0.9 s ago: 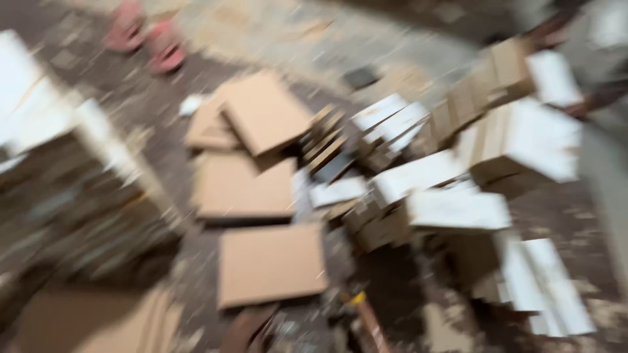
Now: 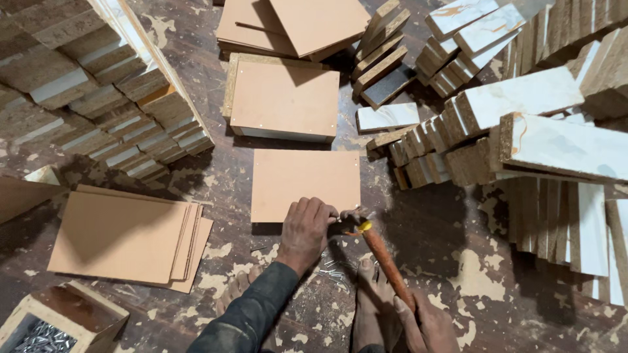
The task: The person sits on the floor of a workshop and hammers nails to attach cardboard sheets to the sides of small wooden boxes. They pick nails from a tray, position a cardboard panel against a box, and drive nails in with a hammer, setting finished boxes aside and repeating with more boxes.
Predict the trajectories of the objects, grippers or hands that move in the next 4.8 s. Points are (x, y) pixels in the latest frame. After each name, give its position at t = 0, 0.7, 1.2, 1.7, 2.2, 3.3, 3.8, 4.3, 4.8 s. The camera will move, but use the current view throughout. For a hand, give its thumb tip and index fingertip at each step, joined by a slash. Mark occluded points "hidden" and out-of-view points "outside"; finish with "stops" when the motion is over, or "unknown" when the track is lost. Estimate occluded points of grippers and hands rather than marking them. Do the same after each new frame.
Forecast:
wooden-handled hammer with yellow band: (383, 257) (379, 253) (405, 270) (369, 245) (397, 268) (381, 265) (333, 248) (339, 255) (324, 247)
left hand: (328, 218)/(327, 213) (327, 218)/(329, 212) (337, 248)/(319, 182) (339, 250)/(315, 178) (308, 265)/(307, 247) (294, 243)/(299, 235) (291, 221)/(291, 213) (291, 224)/(293, 215) (292, 240)/(277, 192)
right hand: (400, 302)/(403, 292) (393, 296)/(397, 284) (392, 298)/(400, 289) (388, 283)/(393, 267) (401, 310)/(409, 300) (392, 307)/(397, 292) (368, 292)/(377, 273) (366, 286)/(374, 269) (363, 285)/(369, 273)

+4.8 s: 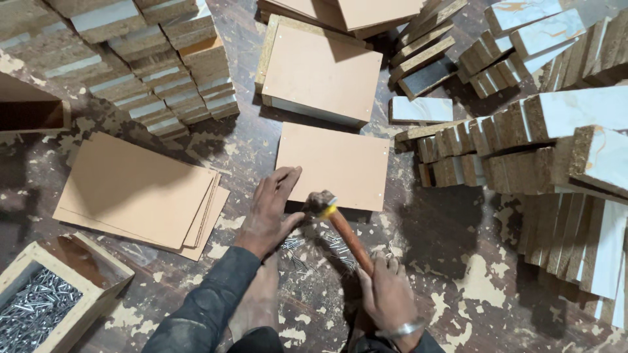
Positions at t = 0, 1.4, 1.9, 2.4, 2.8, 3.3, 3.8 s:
wooden-handled hammer with yellow band: (345, 233) (448, 290) (447, 298) (444, 313) (438, 342) stops
small wooden box with cardboard panel: (332, 168) (332, 168) (360, 182) (387, 196) (390, 208) (398, 211) (402, 209)
left hand: (305, 221)/(298, 170) (309, 209)/(279, 159) unknown
right hand: (370, 274)/(377, 264) (402, 292)/(405, 289) unknown

